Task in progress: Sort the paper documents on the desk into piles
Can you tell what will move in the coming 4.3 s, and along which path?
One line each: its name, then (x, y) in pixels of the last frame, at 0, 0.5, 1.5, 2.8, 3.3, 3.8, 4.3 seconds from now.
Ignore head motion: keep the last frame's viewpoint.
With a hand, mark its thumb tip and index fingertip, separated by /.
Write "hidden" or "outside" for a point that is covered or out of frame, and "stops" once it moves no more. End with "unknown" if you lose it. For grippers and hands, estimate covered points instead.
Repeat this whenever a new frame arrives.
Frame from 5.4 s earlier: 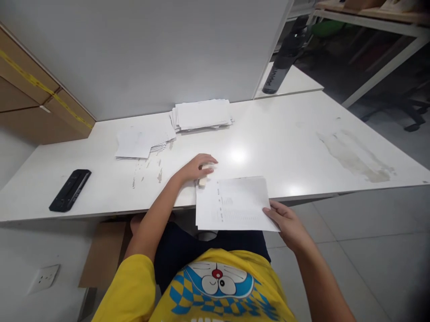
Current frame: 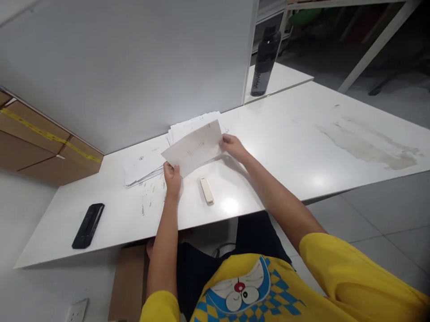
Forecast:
white sheets with faint writing: (193, 148) (241, 226) (250, 218) (248, 210) (217, 168) (194, 137) (185, 135)
cream stapler: (206, 191) (206, 191) hidden hidden (212, 198) (207, 195) (207, 195)
left hand: (178, 164)/(174, 162) (189, 168)/(192, 165) (220, 188)/(225, 187) (223, 192)/(230, 192) (215, 186)/(218, 179) (191, 177)/(198, 174) (199, 179)/(206, 176)
right hand: (220, 142)/(218, 140) (275, 219)/(271, 215) (291, 216)/(286, 212) (287, 209)/(283, 209) unknown

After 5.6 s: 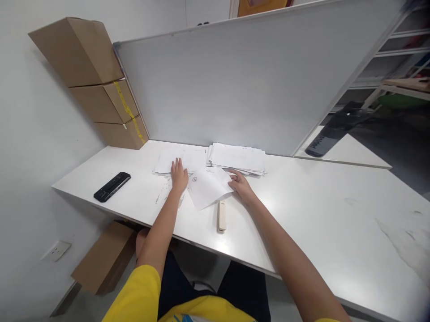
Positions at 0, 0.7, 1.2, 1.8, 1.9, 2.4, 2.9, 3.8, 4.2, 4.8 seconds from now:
white sheets with oval stamp: (210, 186) (216, 169) (219, 174) (211, 169) (210, 168) (205, 171) (226, 224) (255, 255) (246, 205) (238, 158)
left hand: (187, 170)/(185, 161) (210, 184)/(218, 178) (201, 170)/(183, 161) (187, 170)/(171, 157) (186, 169)/(172, 157) (184, 167)/(180, 160) (185, 166)/(188, 164) (230, 227)/(238, 213) (231, 232)/(234, 212) (228, 236)/(233, 215)
right hand: (228, 183)/(227, 172) (236, 173)/(232, 174) (239, 173)/(242, 169) (226, 182)/(224, 174) (226, 181)/(225, 174) (226, 182)/(224, 178) (248, 243)/(244, 239) (292, 276)/(284, 268) unknown

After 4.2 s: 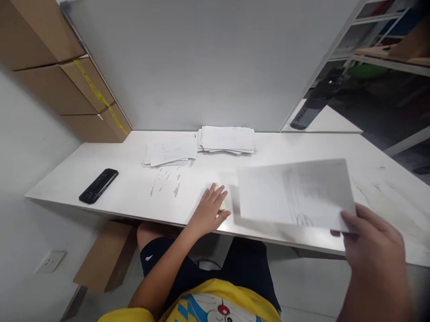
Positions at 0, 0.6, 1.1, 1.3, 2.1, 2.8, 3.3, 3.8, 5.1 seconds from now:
white sheets with oval stamp: (242, 184) (229, 137) stops
white printed form sheets: (171, 148) (171, 148) (168, 148) (168, 147) (203, 169) (204, 167) (203, 165) (201, 168) (210, 155)
left hand: (229, 212)/(230, 193) (227, 216)/(230, 195) (170, 158)/(171, 155) (163, 157)/(167, 160) (206, 185)/(211, 189) (173, 166)/(165, 160) (177, 163)/(176, 171) (180, 161)/(180, 163) (191, 157)/(180, 145)

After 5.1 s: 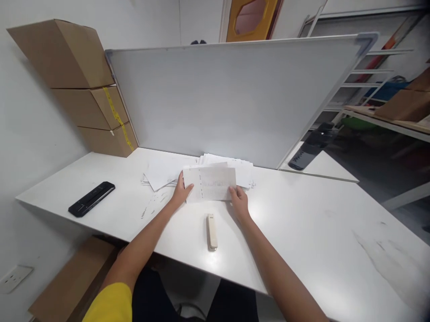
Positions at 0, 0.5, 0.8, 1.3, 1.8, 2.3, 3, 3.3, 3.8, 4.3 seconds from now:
white printed form sheets: (210, 183) (208, 184) (208, 185) (238, 287) (248, 277) (248, 267) (262, 192) (230, 173) (229, 168) (229, 168)
left hand: (191, 182)/(182, 169) (187, 183)/(186, 178) (182, 178)/(183, 181) (196, 188)/(198, 181) (211, 208)/(215, 199) (232, 245)/(239, 235) (230, 245)/(228, 220) (232, 250)/(229, 224) (202, 199)/(200, 185) (189, 183)/(189, 177)

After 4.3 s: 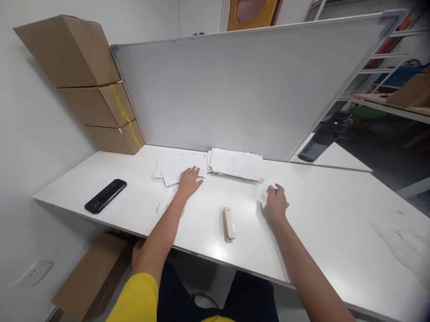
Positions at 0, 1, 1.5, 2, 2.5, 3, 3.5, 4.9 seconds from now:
white sheets with oval stamp: (183, 167) (229, 178) (241, 176) (246, 177) (267, 282) (280, 278) (277, 271) hidden
left hand: (200, 177)/(199, 171) (235, 197)/(237, 195) (217, 178)/(212, 172) (211, 174)/(214, 178) (226, 188)/(229, 195) (247, 228)/(251, 226) (249, 232)/(244, 231) (220, 195)/(227, 200)
right hand: (272, 187)/(274, 183) (245, 186)/(243, 185) (252, 184)/(252, 180) (263, 190)/(261, 188) (305, 303)/(301, 300) (326, 300)/(318, 291) (321, 298)/(317, 290) unknown

